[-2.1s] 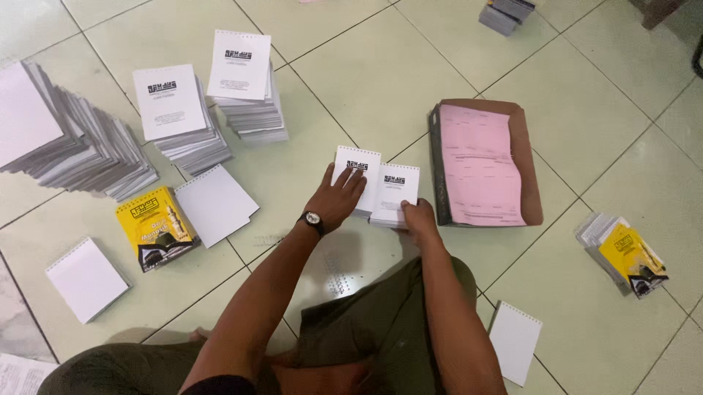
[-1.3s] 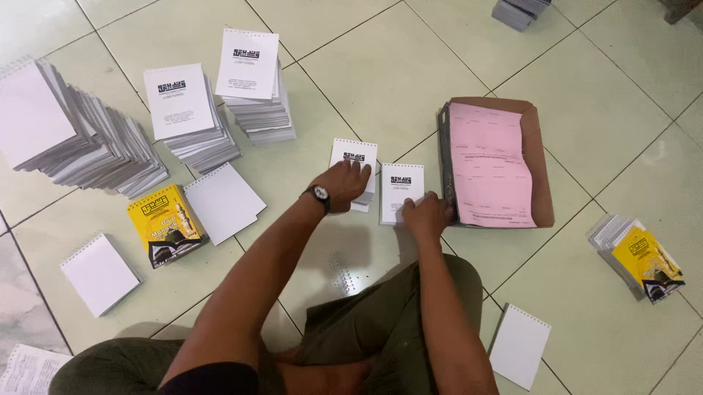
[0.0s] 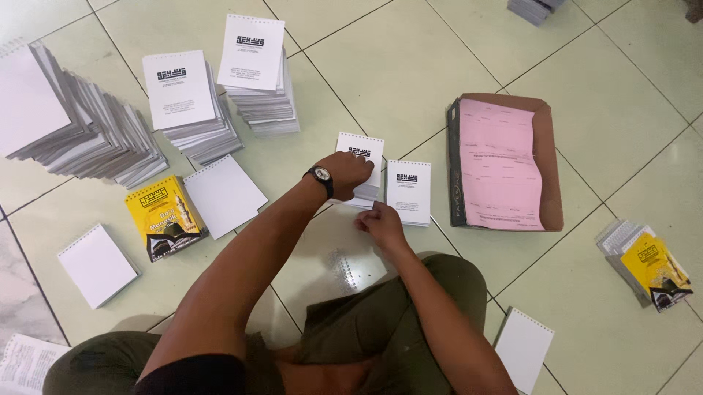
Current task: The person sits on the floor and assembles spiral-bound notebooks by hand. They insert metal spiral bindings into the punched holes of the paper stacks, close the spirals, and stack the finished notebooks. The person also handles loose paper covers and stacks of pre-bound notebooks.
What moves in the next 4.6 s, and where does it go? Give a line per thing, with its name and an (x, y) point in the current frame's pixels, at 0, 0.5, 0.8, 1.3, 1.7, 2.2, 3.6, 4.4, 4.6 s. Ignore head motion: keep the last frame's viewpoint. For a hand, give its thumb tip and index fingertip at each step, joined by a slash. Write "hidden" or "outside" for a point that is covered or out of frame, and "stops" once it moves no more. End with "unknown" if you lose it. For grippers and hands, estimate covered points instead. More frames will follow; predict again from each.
thick stack of punched white pages with black logo: (358, 166) (359, 165) (359, 165) (359, 164) (360, 164) (359, 165) (362, 160) (386, 149) (405, 142)
thin set of punched white notebook pages: hidden hidden hidden hidden hidden hidden (344, 196) (355, 183) (355, 180)
left hand: (350, 198)/(363, 174) (349, 197)/(363, 172) (349, 196)/(363, 172) (350, 197)/(363, 173) (351, 196)/(365, 171) (352, 194)/(365, 170) (336, 211)/(331, 198) (344, 184)/(333, 163) (352, 182)/(327, 164)
right hand: (362, 220)/(372, 207) (366, 223)/(372, 207) (364, 222)/(371, 207) (360, 209)/(368, 198) (368, 204)/(382, 190) (364, 206)/(381, 190) (379, 177)/(377, 181) (411, 175)/(402, 172) (425, 174)/(414, 168)

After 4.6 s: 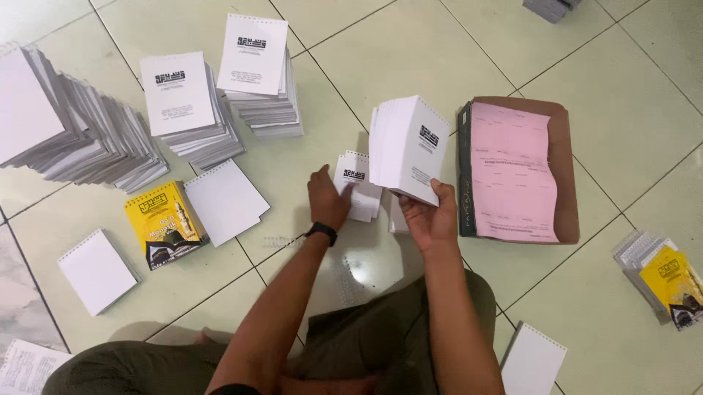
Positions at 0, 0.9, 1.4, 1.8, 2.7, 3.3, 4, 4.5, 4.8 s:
thick stack of punched white pages with black logo: (411, 149) (425, 151) (368, 184) (374, 184) (330, 204) stops
thin set of punched white notebook pages: (358, 187) (348, 179) (327, 192) (326, 190) (233, 285) stops
left hand: (356, 189)/(329, 170) (357, 192)/(345, 181) (342, 201)/(334, 188) (334, 206)/(329, 194) (309, 262)/(296, 227) (339, 241)/(344, 206) (337, 229)/(336, 197) stops
right hand: (432, 184)/(420, 177) (441, 188)/(432, 179) (398, 206)/(390, 191) (404, 207)/(397, 192) (346, 222)/(348, 217) (375, 203)/(357, 216) (378, 213)/(358, 221) stops

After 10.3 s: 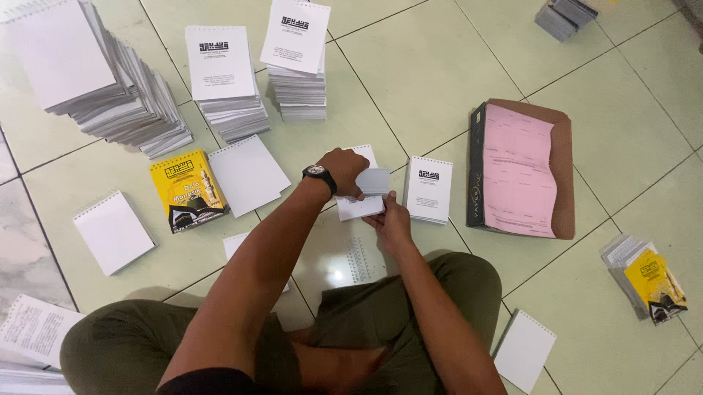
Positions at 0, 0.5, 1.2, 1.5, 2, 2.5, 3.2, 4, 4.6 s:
thick stack of punched white pages with black logo: (357, 180) (357, 180) (357, 159) (361, 98) (353, 120) (361, 153) (362, 166) (362, 173) (362, 173)
thin set of punched white notebook pages: hidden hidden (363, 197) (308, 226) (264, 263) (249, 253) stops
left hand: (364, 205)/(359, 179) (364, 204)/(359, 179) (359, 190)/(358, 164) (356, 144)/(347, 105) (352, 161)/(347, 126) (369, 177)/(375, 163) (363, 191)/(357, 174) (364, 193)/(361, 174) (367, 191)/(363, 171)
right hand: (394, 197)/(375, 203) (394, 196)/(374, 202) (374, 205)/(378, 198) (333, 233)/(329, 220) (273, 254)/(273, 233) (364, 214)/(359, 212) (404, 187)/(373, 196) stops

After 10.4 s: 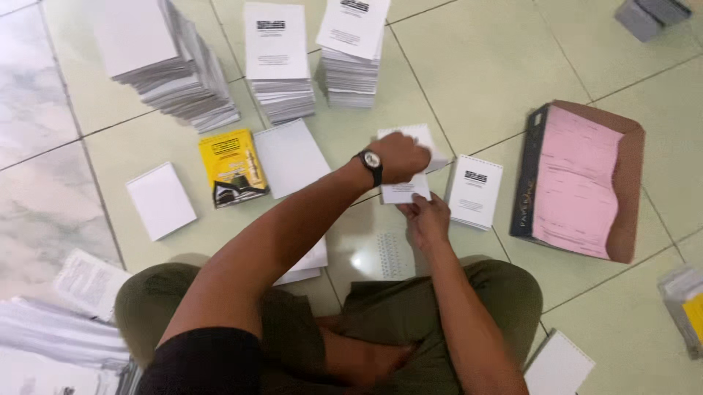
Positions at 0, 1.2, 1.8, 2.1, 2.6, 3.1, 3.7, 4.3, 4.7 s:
thick stack of punched white pages with black logo: (411, 150) (403, 149) (399, 179) stops
thin set of punched white notebook pages: (404, 187) (288, 239) stops
left hand: (416, 169)/(414, 167) (410, 178)/(417, 163) (400, 202)/(401, 188) (407, 199)/(405, 183) (407, 197)/(406, 178) (408, 198)/(405, 179) (410, 197)/(404, 177) (412, 197)/(405, 181) (409, 199)/(405, 185)
right hand: (412, 197)/(414, 192) (431, 187)/(412, 189) (443, 191)/(417, 194) (442, 192)/(418, 198) (441, 194)/(418, 199) (441, 195)/(418, 199) (440, 194)/(417, 197) (440, 195)/(418, 197) (423, 200)/(415, 194)

